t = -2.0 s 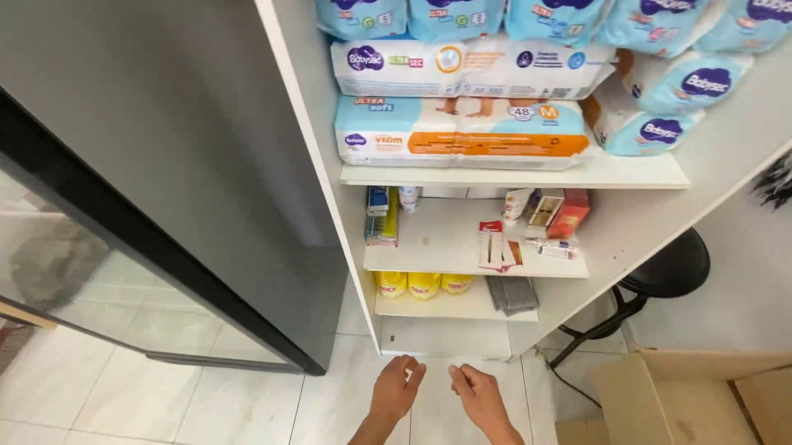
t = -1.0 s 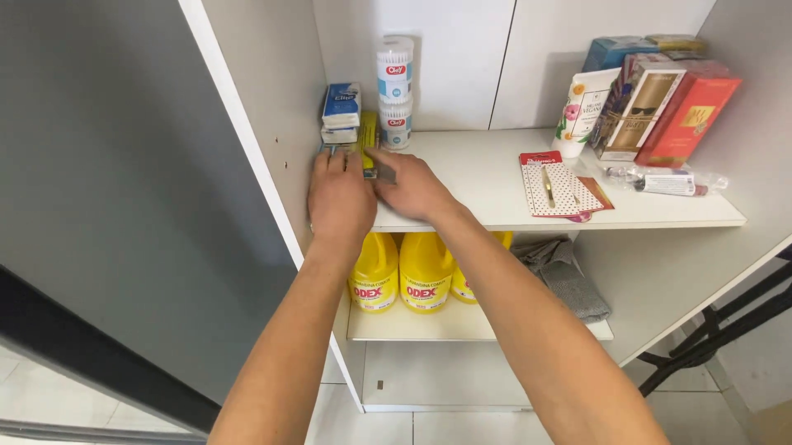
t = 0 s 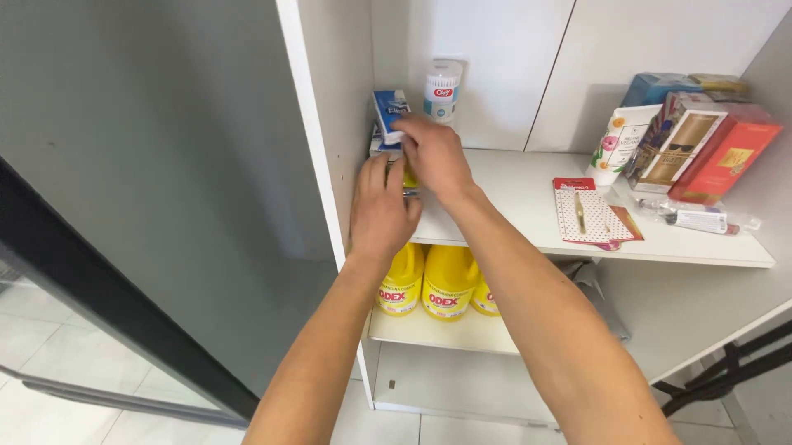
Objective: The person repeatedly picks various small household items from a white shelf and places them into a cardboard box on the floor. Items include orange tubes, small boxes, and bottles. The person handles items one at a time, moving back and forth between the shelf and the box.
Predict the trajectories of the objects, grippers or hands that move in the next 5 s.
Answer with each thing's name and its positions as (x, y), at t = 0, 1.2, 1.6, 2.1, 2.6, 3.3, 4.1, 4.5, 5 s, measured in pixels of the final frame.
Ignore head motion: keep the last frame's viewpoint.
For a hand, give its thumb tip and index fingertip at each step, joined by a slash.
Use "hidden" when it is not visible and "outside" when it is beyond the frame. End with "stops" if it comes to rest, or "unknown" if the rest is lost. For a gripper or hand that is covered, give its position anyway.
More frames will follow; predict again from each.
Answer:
blue Elite tissue pack: (392, 114) outside outside outside outside outside stops
blue Elite tissue pack: (381, 143) (381, 143) (381, 143) (381, 143) (381, 143) (381, 143) (381, 143) (381, 143) (413, 157)
left hand: (408, 196)/(401, 159) outside outside outside outside outside/(520, 425) (406, 175)/(392, 138) (396, 160)/(394, 137) (409, 172)/(409, 145)
right hand: (405, 137)/(388, 122) outside outside outside outside outside (421, 164)/(409, 141) (418, 163)/(397, 140) (450, 146)/(445, 134)

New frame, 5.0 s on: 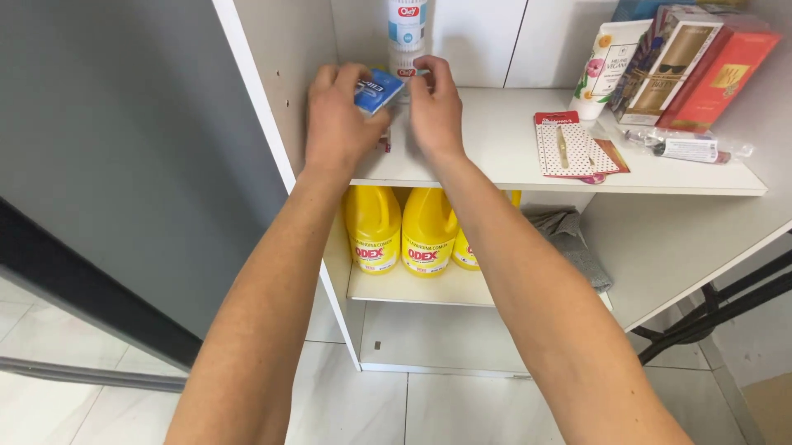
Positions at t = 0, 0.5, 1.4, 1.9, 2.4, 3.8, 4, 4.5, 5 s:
blue Elite tissue pack: (376, 91) (393, 118) outside outside outside outside outside outside outside
left hand: (374, 110)/(371, 79) (376, 126)/(364, 89) outside outside outside outside outside outside (536, 339)/(520, 306)
right hand: (418, 79)/(412, 66) (428, 102)/(412, 102) outside outside outside outside outside outside (679, 387)/(657, 373)

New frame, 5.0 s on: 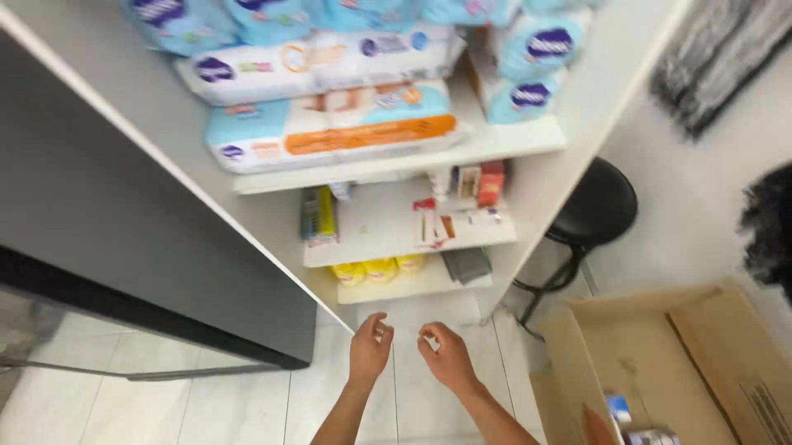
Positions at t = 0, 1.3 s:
left hand: (389, 328)/(386, 315) (320, 222)/(311, 206)
right hand: (421, 340)/(418, 336) (329, 225)/(319, 205)

